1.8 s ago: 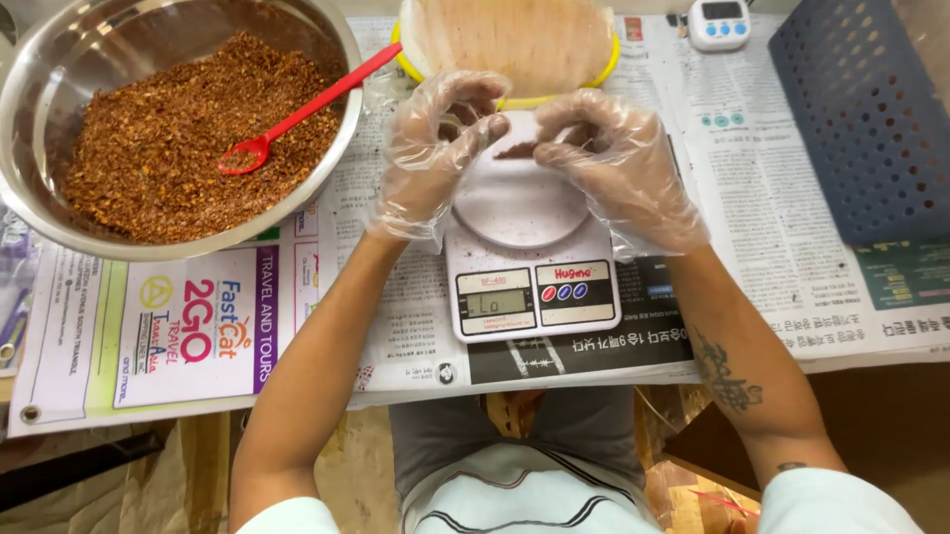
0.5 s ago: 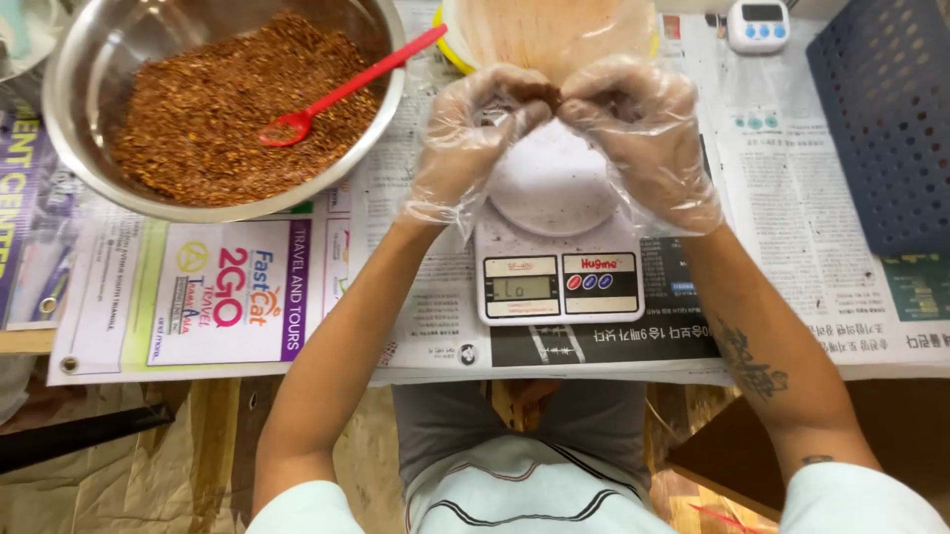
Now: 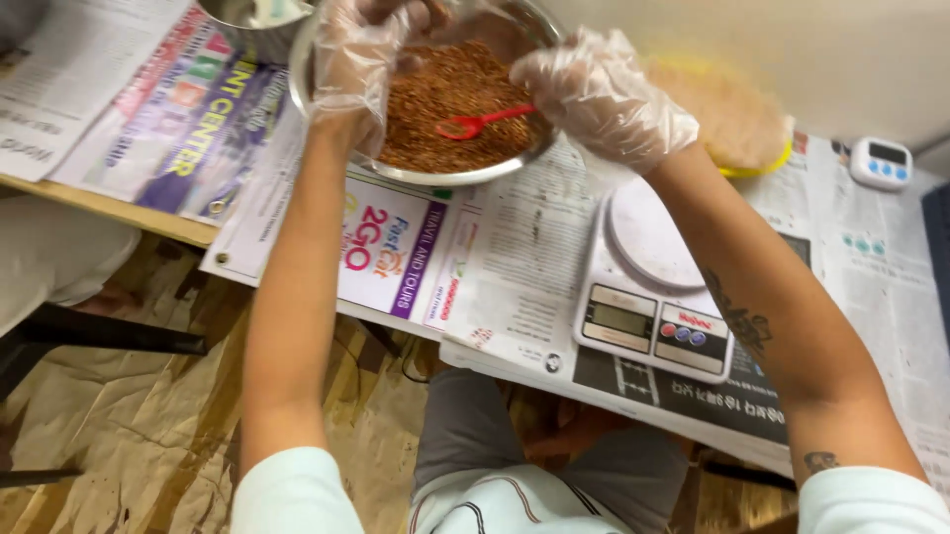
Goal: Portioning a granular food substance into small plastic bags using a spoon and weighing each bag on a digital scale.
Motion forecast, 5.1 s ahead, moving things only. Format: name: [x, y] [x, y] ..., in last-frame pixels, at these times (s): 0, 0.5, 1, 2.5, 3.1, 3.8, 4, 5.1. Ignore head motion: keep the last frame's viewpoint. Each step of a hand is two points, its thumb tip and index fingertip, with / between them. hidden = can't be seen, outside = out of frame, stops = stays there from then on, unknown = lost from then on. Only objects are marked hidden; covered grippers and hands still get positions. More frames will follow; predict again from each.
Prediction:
small clear plastic bag of brown granules: [463, 25] [450, 6] [456, 22] [463, 48] [433, 39] [413, 15] [436, 20] [806, 191]
red plastic spoon: [502, 114] [588, 112] [576, 25] [509, 54] [546, 58] [511, 122] stops
left hand: [421, 12]/outside [415, 14]/outside [424, 26]/[425, 14] [429, 41]/[434, 38] [393, 27]/[404, 21] outside [414, 18]/[407, 7] [772, 196]/[779, 186]
right hand: [542, 71]/[522, 77] [623, 72]/[619, 97] outside/[596, 19] [560, 43]/[519, 46] [587, 38]/[565, 50] [535, 122]/[514, 119] [531, 79]/[520, 74] [862, 169]/[847, 164]

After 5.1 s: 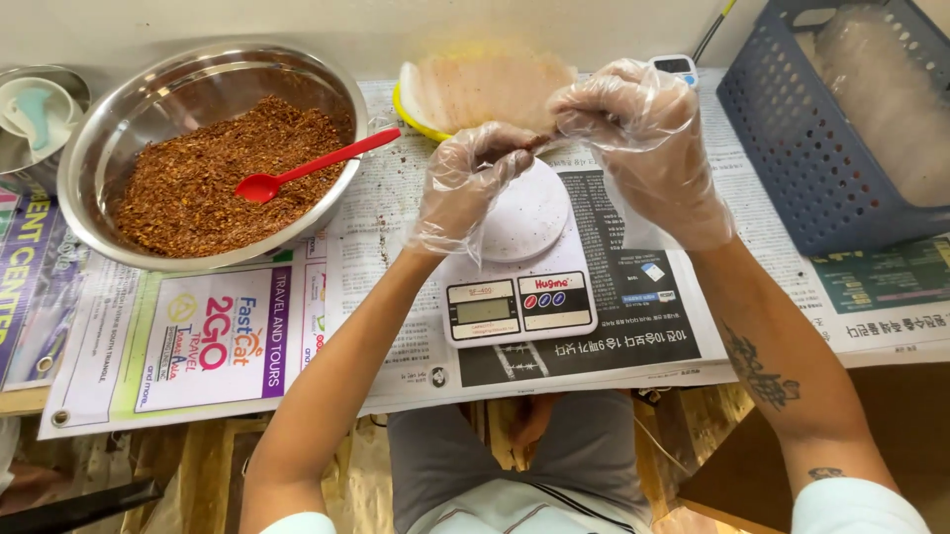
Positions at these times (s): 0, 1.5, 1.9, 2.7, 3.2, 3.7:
small clear plastic bag of brown granules: [546, 142] [530, 132] [523, 143] [477, 125] [111, 102] [133, 104]
red plastic spoon: [316, 165] [316, 165] [316, 165] [316, 165] [310, 166] [321, 126]
left hand: [531, 154]/[533, 143] [538, 143]/[531, 129] [535, 153]/[520, 133] [454, 124]/[445, 110] [69, 111]/[75, 106] [89, 115]/[94, 107]
right hand: [564, 111]/[557, 109] [533, 147]/[536, 140] [524, 153]/[528, 149] [488, 152]/[497, 142] [306, 142]/[284, 141] [312, 110]/[311, 126]

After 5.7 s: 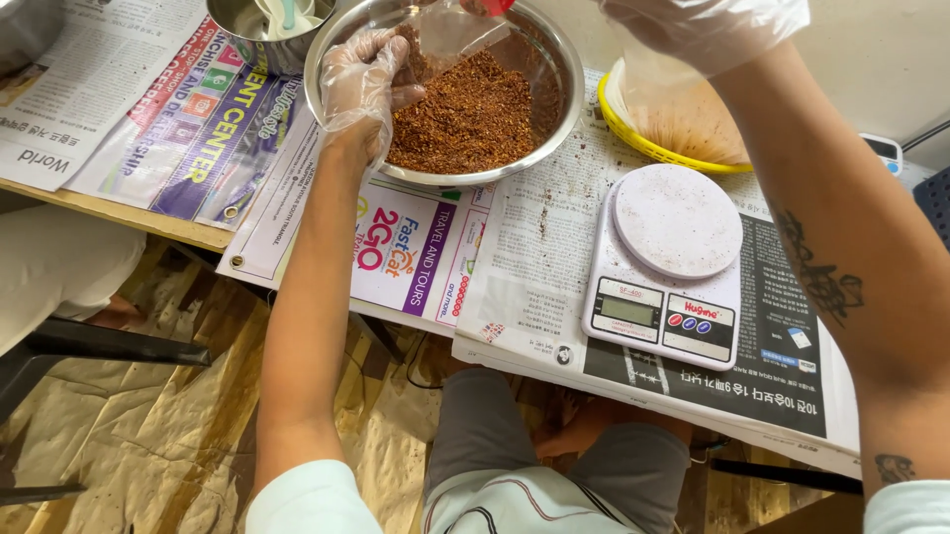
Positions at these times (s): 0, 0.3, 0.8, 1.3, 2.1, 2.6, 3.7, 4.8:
small clear plastic bag of brown granules: [448, 34] [447, 33] [447, 32] [398, 21] [418, 21] [472, 22] [756, 144] [744, 126]
red plastic spoon: [500, 6] [490, 5] outside outside [541, 97] [525, 133] stops
left hand: [406, 41]/[409, 44] [404, 42]/[408, 41] [407, 42]/[410, 40] [381, 33]/[373, 26] [402, 35]/[388, 22] [459, 26]/[450, 14] [749, 165]/[742, 133] [745, 149]/[743, 133]

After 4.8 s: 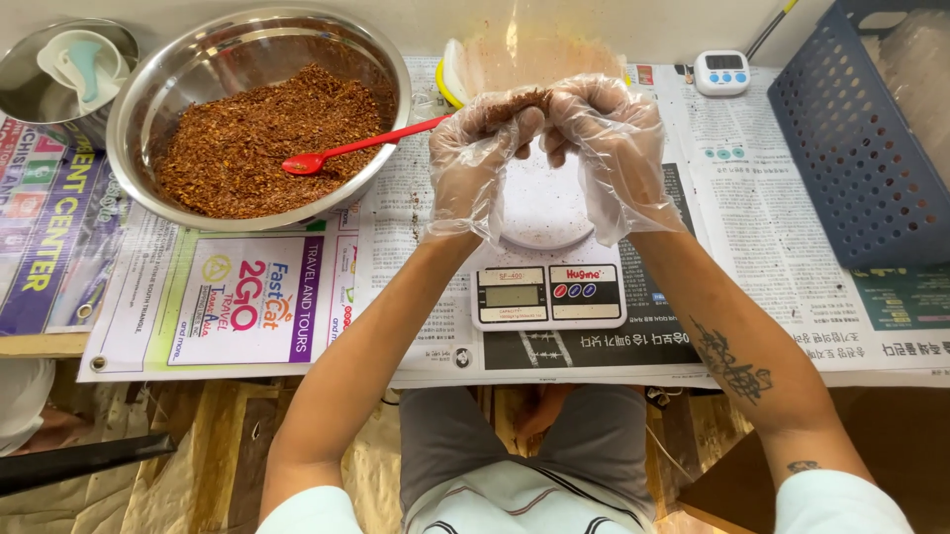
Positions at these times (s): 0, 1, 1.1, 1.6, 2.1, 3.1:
small clear plastic bag of brown granules: [534, 92] [554, 169] [554, 169] [543, 175] [553, 172] [800, 174]
left hand: [538, 117]/[537, 100] [532, 191]/[530, 176] [535, 190]/[535, 176] [539, 181]/[528, 171] [546, 171]/[538, 169] [800, 194]/[783, 203]
right hand: [553, 99]/[552, 114] [568, 189]/[569, 171] [562, 196]/[562, 176] [540, 199]/[540, 186] [565, 162]/[573, 160] [808, 178]/[818, 147]

